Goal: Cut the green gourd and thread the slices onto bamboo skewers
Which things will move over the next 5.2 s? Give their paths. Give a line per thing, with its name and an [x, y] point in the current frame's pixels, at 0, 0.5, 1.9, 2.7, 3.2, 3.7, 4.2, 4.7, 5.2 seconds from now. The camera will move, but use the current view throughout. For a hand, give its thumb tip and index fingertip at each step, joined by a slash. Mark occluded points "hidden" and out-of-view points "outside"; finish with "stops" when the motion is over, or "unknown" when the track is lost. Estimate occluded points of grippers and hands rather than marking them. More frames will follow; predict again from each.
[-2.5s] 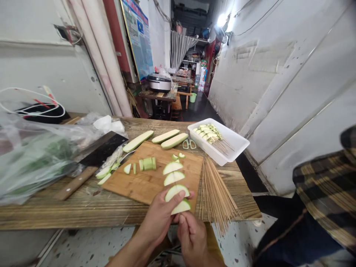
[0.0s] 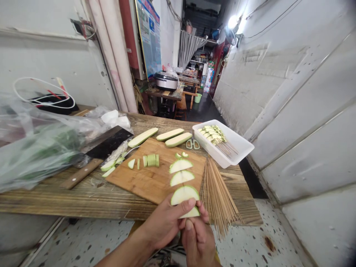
bamboo skewer with four gourd slices: [184, 186] [184, 187] [181, 182] [184, 175] [223, 129] [215, 133] stops
thin green gourd slice: [139, 164] [139, 164] [139, 164] [139, 164] [139, 164] [139, 164] [139, 164] [139, 164] [146, 175]
left hand: [196, 200]/[200, 207] [196, 200]/[202, 207] [193, 192]/[199, 194] [193, 195]/[199, 195] [165, 188]/[165, 184] [152, 187]/[152, 184] [130, 170]/[128, 161] [140, 167]/[142, 157] [145, 176]/[148, 167]
right hand: [190, 224]/[178, 231] [190, 225]/[176, 225] [191, 215]/[184, 227] [187, 205]/[180, 214] [231, 141]/[230, 141] [223, 135]/[224, 132] [225, 182]/[225, 181] [225, 181]/[226, 186] [189, 202]/[183, 194]

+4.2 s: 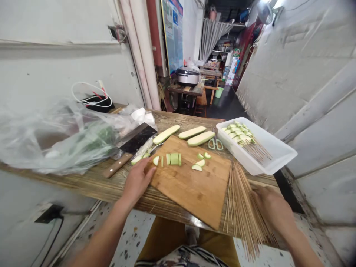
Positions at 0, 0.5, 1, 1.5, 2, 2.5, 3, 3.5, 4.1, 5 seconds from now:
single bamboo skewer: hidden hidden [207, 199] [188, 217] [191, 215] [192, 214] [194, 215] [194, 215] [193, 213] [199, 226]
thin green gourd slice: [162, 161] [162, 161] [170, 176] [171, 182] [174, 184] [178, 185] [181, 185] [182, 185] [184, 181] [183, 179]
left hand: [155, 168]/[153, 159] [163, 165]/[165, 155] [169, 177]/[171, 168] [170, 179]/[173, 176] [173, 179]/[177, 177] [176, 179]/[180, 178] [180, 180]/[184, 180] [182, 181]/[184, 179] [182, 176]/[188, 174] [181, 176]/[186, 177]
right hand: [254, 193]/[255, 192] [255, 191]/[255, 198] [216, 215]/[209, 204] [194, 230]/[184, 215] [196, 230]/[187, 214] [198, 228]/[188, 213] [198, 226]/[188, 212] [197, 222]/[188, 210] [196, 219]/[186, 207] [194, 208]/[184, 202]

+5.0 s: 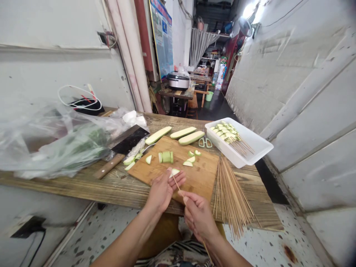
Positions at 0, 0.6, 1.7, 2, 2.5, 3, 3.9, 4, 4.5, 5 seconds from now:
single bamboo skewer: [189, 211] [190, 213] [187, 205] [187, 204] [195, 193] [187, 199] [188, 195] [188, 194] [187, 199] [199, 203]
thin green gourd slice: [175, 172] [179, 176] [181, 182] [183, 181] [188, 175] [181, 177] [186, 183] [186, 184] [185, 186] [113, 164]
left hand: [172, 169]/[177, 171] [176, 171]/[181, 172] [180, 176]/[185, 174] [184, 178]/[187, 178] [179, 179]/[182, 167] [180, 175]/[182, 174] [187, 187]/[192, 187] [187, 188]/[191, 183] [184, 190]/[188, 186] [114, 165]/[111, 165]
right hand: [184, 195]/[176, 193] [183, 195]/[175, 190] [182, 191]/[179, 199] [184, 198]/[180, 205] [195, 187]/[192, 195] [186, 196]/[181, 201] [187, 191]/[182, 201] [187, 193]/[181, 200] [186, 195]/[181, 203] [197, 197]/[192, 205]

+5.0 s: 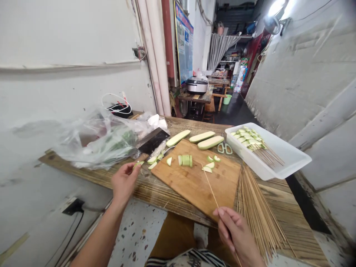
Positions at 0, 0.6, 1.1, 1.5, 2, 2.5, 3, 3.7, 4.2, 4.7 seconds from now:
single bamboo skewer: [220, 214] [217, 212] [218, 214] [217, 215] [207, 216] [205, 218] [206, 217] [207, 217] [211, 219] [217, 222]
thin green gourd slice: [140, 163] [159, 156] hidden hidden hidden hidden hidden hidden hidden hidden
half-moon green gourd slice: [180, 160] [180, 160] [180, 160] [181, 159] [181, 168] [184, 172] [186, 172] [188, 173] [202, 169] [209, 171]
left hand: [140, 164]/[138, 164] [159, 159]/[160, 156] [169, 162]/[168, 160] [180, 166]/[182, 155] [177, 164]/[184, 160] [182, 168]/[188, 166] [184, 167]/[190, 165] [186, 167]/[193, 166] [199, 164]/[203, 165] [205, 166]/[210, 166]
right hand: [219, 207]/[212, 214] [215, 208]/[209, 215] [217, 211]/[210, 218] [217, 213]/[211, 220] [206, 216]/[199, 212] [206, 222]/[198, 205] [207, 221]/[199, 203] [208, 222]/[199, 206] [206, 198]/[197, 194] [210, 198]/[201, 192]

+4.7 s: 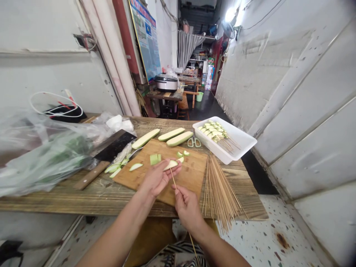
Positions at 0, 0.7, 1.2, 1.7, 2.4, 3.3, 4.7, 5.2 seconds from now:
half-moon green gourd slice: [171, 165] [172, 167] [173, 167] [171, 167] [170, 169] [172, 170] [174, 174] [174, 173]
left hand: [171, 161]/[176, 160] [172, 163]/[179, 162] [172, 163]/[178, 160] [169, 163]/[173, 160] [168, 162]/[175, 159] [172, 164]/[177, 162] [176, 169]/[182, 167] [174, 167]/[179, 165]
right hand: [175, 190]/[168, 187] [177, 188]/[169, 186] [178, 184]/[175, 176] [175, 185]/[168, 183] [174, 185]/[167, 185] [176, 186]/[168, 186] [176, 186]/[171, 194] [175, 187]/[174, 197]

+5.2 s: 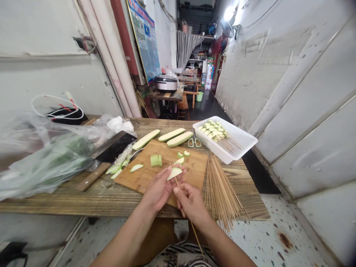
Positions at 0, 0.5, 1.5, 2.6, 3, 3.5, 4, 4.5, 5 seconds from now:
single bamboo skewer: [188, 212] [186, 208] [189, 198] [172, 205] [174, 206] stops
half-moon green gourd slice: [175, 174] [178, 180] [185, 184] [170, 199] [171, 200] stops
half-moon green gourd slice: [152, 160] [152, 160] [152, 160] [153, 166] [154, 165] [154, 166] [159, 168] [158, 170] [162, 171]
left hand: [174, 168]/[179, 165] [178, 172]/[182, 172] [153, 167]/[154, 153] [148, 164]/[158, 157] [149, 163]/[157, 157] [149, 163]/[156, 156] [155, 165]/[162, 160] [157, 164]/[161, 164] [160, 165]/[164, 165]
right hand: [176, 187]/[175, 197] [181, 194]/[176, 202] [185, 189]/[180, 193] [172, 205]/[166, 215] [174, 206]/[167, 215] [173, 205]/[166, 214] [174, 203]/[167, 213] [172, 208]/[164, 219] [173, 207]/[166, 217]

